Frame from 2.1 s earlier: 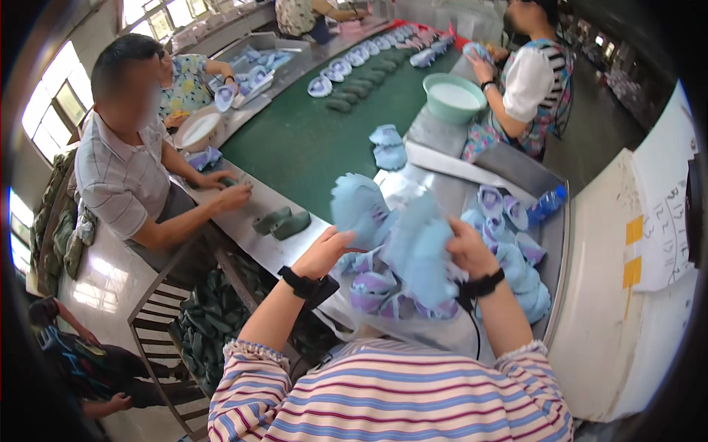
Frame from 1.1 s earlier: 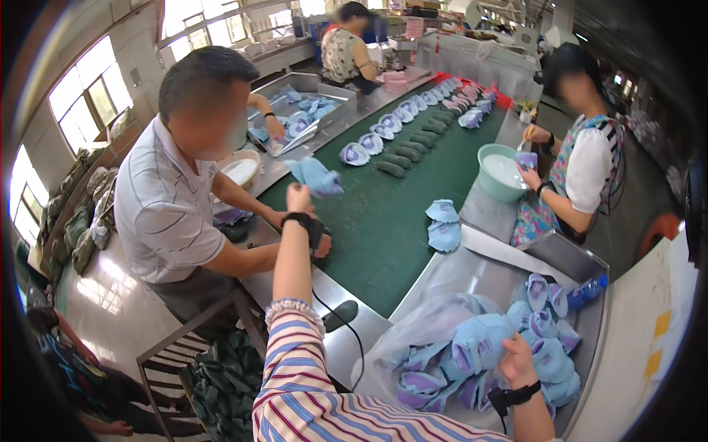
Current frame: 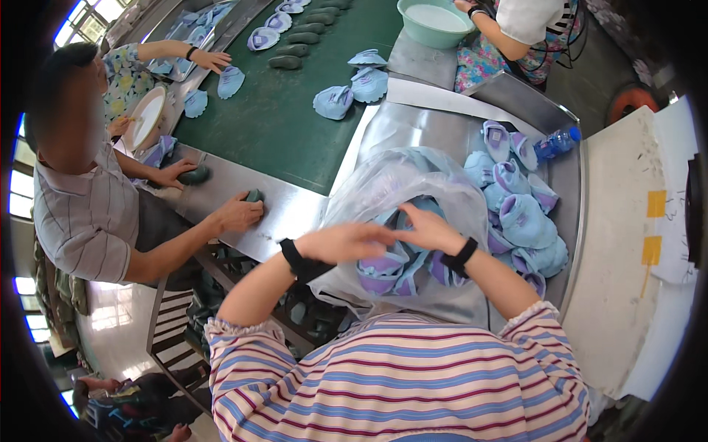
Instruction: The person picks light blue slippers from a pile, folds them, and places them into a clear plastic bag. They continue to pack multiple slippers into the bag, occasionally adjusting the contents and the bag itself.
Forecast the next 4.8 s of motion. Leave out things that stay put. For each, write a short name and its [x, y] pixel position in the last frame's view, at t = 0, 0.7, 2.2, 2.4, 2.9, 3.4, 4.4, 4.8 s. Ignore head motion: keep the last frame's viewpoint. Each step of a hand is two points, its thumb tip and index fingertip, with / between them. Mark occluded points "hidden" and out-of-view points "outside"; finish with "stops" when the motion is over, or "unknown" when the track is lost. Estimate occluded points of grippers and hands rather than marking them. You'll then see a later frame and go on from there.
clear plastic bag: [400, 227] [396, 222] [382, 236] stops
light blue slipper: hidden hidden [352, 268] [372, 293] [404, 254] [379, 221] [299, 127] [309, 131]
light blue slipper: hidden hidden [466, 265] [447, 240] [452, 228] [471, 213] [350, 134] [364, 114]
light blue slipper: hidden hidden [398, 246] [411, 238] [413, 206] [422, 188] [338, 166] [315, 161]
left hand: [381, 255]/[389, 242] [350, 231]/[356, 206] [362, 206]/[373, 201] [365, 213]/[381, 216] [378, 184]/[395, 192] [363, 208]/[369, 194] [316, 140]/[318, 136] [313, 142]/[309, 141]
right hand: [394, 234]/[402, 215] [417, 215]/[409, 204] [472, 227]/[453, 231] [472, 233]/[451, 231] [467, 222]/[448, 220] [482, 191]/[464, 190] [355, 98]/[349, 104] [377, 93]/[372, 101]

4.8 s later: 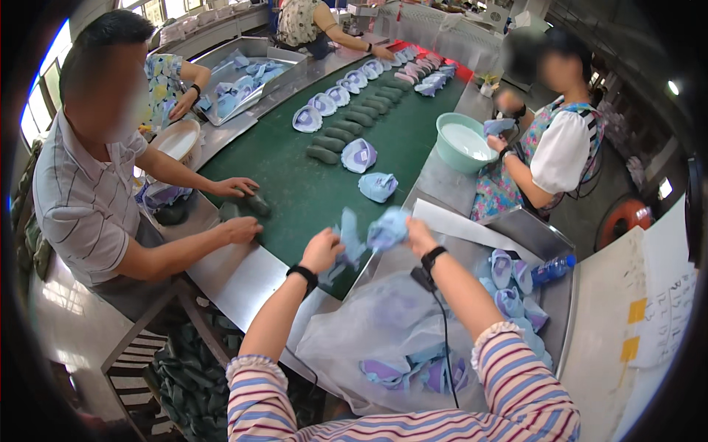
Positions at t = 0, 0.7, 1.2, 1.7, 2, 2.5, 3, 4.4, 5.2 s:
clear plastic bag: [382, 337] [382, 337] [395, 327] [383, 338] [383, 338] [383, 338] [383, 338] [383, 338] [401, 324]
light blue slipper: [347, 243] [238, 131] [282, 179] [282, 179] [282, 179] [282, 179] hidden hidden hidden
light blue slipper: [388, 230] [402, 180] stops
light blue slipper: [335, 265] [371, 209] stops
light blue slipper: hidden hidden hidden [384, 358] [374, 354] [368, 348] [412, 328] [295, 215] [249, 194]
light blue slipper: hidden hidden hidden [415, 365] [404, 362] [439, 343] [415, 338] [362, 233] [362, 233]
left hand: [341, 249]/[336, 247] [251, 165]/[246, 151] [355, 347]/[343, 328] [402, 382]/[376, 360] [378, 372]/[367, 351] [359, 373]/[362, 345] [392, 358]/[393, 332] [289, 214]/[284, 205] [384, 306]/[386, 283]
right hand: [406, 213]/[397, 218] [458, 331]/[443, 324] [427, 285]/[425, 281] [432, 392]/[431, 387] [397, 374]/[405, 360] [471, 363]/[473, 338] [447, 378]/[452, 357] [438, 309]/[433, 297] [446, 290]/[440, 274]

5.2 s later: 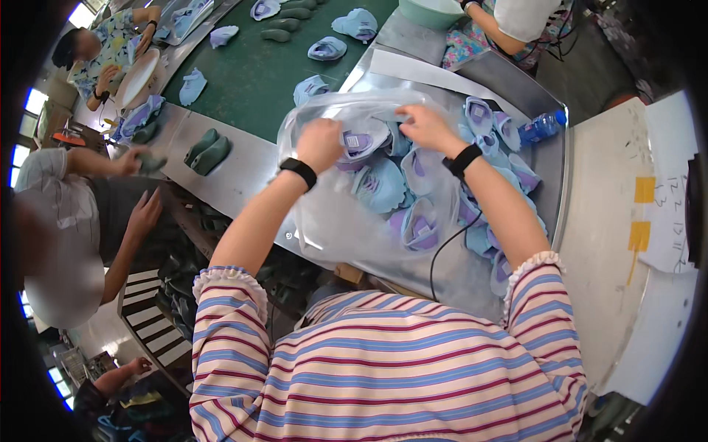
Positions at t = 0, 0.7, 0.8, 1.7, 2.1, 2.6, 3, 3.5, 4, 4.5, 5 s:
clear plastic bag: [371, 177] [377, 190] stops
light blue slipper: [360, 141] [336, 151] [327, 157] [307, 55] [293, 105] [297, 90] stops
light blue slipper: hidden hidden hidden hidden hidden [380, 128] [398, 127] [348, 154] [322, 164] [340, 165] [263, 153]
light blue slipper: hidden hidden hidden hidden hidden hidden hidden [402, 154] [395, 147] [369, 211] [374, 171]
left hand: [340, 150]/[339, 125] [317, 169]/[329, 142] [306, 176]/[318, 150] [297, 55]/[290, 50] [277, 85]/[246, 97] [405, 139]/[376, 113] [398, 124]/[397, 121] [341, 164]/[346, 157] [318, 170]/[318, 163] [330, 204]/[330, 178] [239, 187]/[258, 150]
right hand: [405, 127]/[398, 110] [383, 127]/[379, 133] [376, 138]/[362, 144] [374, 28]/[378, 28] [373, 169]/[366, 156] [409, 105]/[408, 105] [422, 121]/[415, 114] [407, 141]/[409, 129] [423, 124]/[411, 122] [396, 199]/[394, 191] [422, 152]/[400, 159]

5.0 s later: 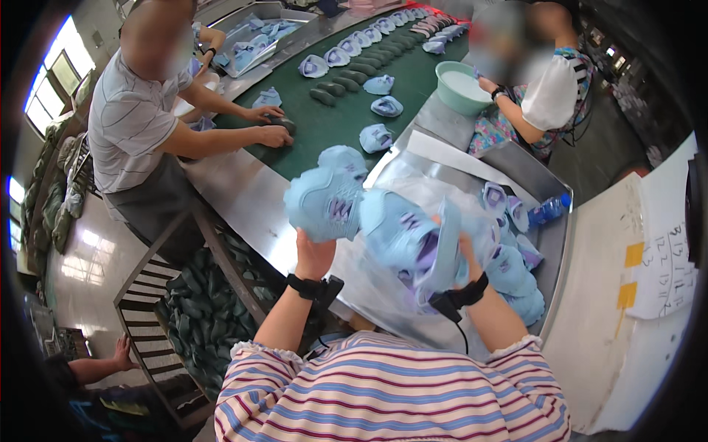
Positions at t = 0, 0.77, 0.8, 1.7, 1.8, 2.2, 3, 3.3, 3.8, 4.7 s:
light blue slipper: [324, 203] [298, 176] [301, 169] hidden hidden hidden hidden hidden hidden hidden
light blue slipper: [407, 238] [396, 121] [401, 120] [410, 143] stops
light blue slipper: hidden hidden hidden [421, 233] [421, 232] [415, 230] [408, 248] [382, 195] [257, 69] [273, 103]
left hand: [299, 226]/[317, 199] [301, 179]/[300, 173] [301, 171]/[301, 167] [400, 244]/[396, 221] [413, 254]/[416, 224] [398, 221]/[396, 222] [399, 243]/[397, 224] [382, 187]/[382, 165] [302, 94]/[299, 89] [372, 263]/[381, 239]
right hand: [454, 224]/[437, 228] [411, 149]/[409, 148] [405, 162]/[402, 160] [465, 238]/[465, 225] [449, 254]/[445, 236] [424, 234]/[425, 217] [429, 231]/[417, 222] [431, 217]/[427, 212] [420, 266]/[413, 266] [401, 264]/[408, 228]

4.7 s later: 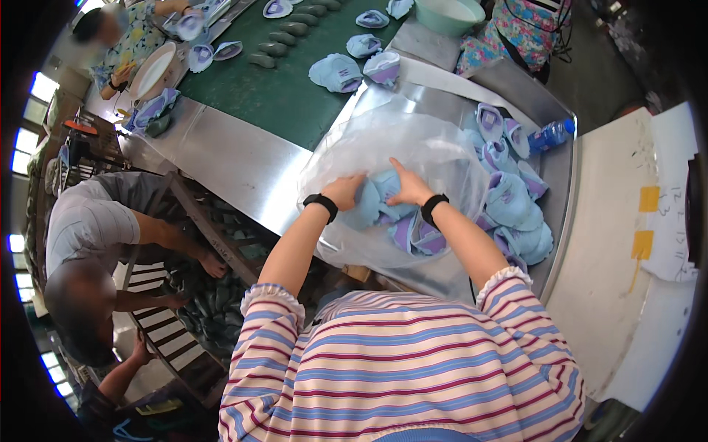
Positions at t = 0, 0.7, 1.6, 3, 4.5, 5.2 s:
light blue slipper: [361, 204] [354, 167] [339, 103] [323, 98] stops
light blue slipper: [393, 190] [442, 198] [419, 160] [359, 85] stops
light blue slipper: [412, 234] [412, 234] [412, 234] [379, 180] [332, 160] [266, 126]
light blue slipper: [429, 236] [429, 236] [429, 236] [403, 167] [390, 166] [363, 82]
left hand: [357, 203]/[364, 176] [322, 162]/[332, 156] [313, 97]/[319, 94] [351, 178]/[386, 187] [335, 194]/[334, 158] [273, 147]/[257, 140]
right hand: [389, 200]/[393, 159] [466, 187]/[452, 152] [426, 149]/[427, 130] [443, 235]/[442, 216] [411, 160]/[396, 160] [387, 82]/[389, 92]

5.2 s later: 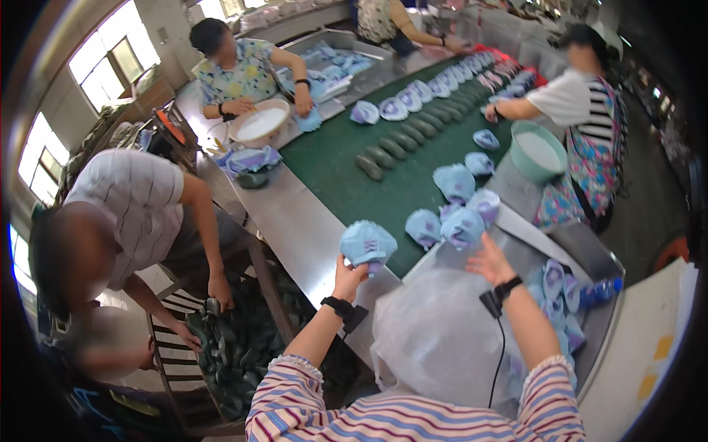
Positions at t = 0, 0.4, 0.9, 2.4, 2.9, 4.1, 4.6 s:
light blue slipper: [367, 244] [314, 129] [320, 139] hidden hidden hidden hidden
left hand: [366, 264]/[349, 249] [337, 146]/[324, 151] [410, 313]/[412, 296] unknown
right hand: [483, 234]/[479, 239] [468, 320]/[476, 294] [536, 321]/[532, 316] outside unknown

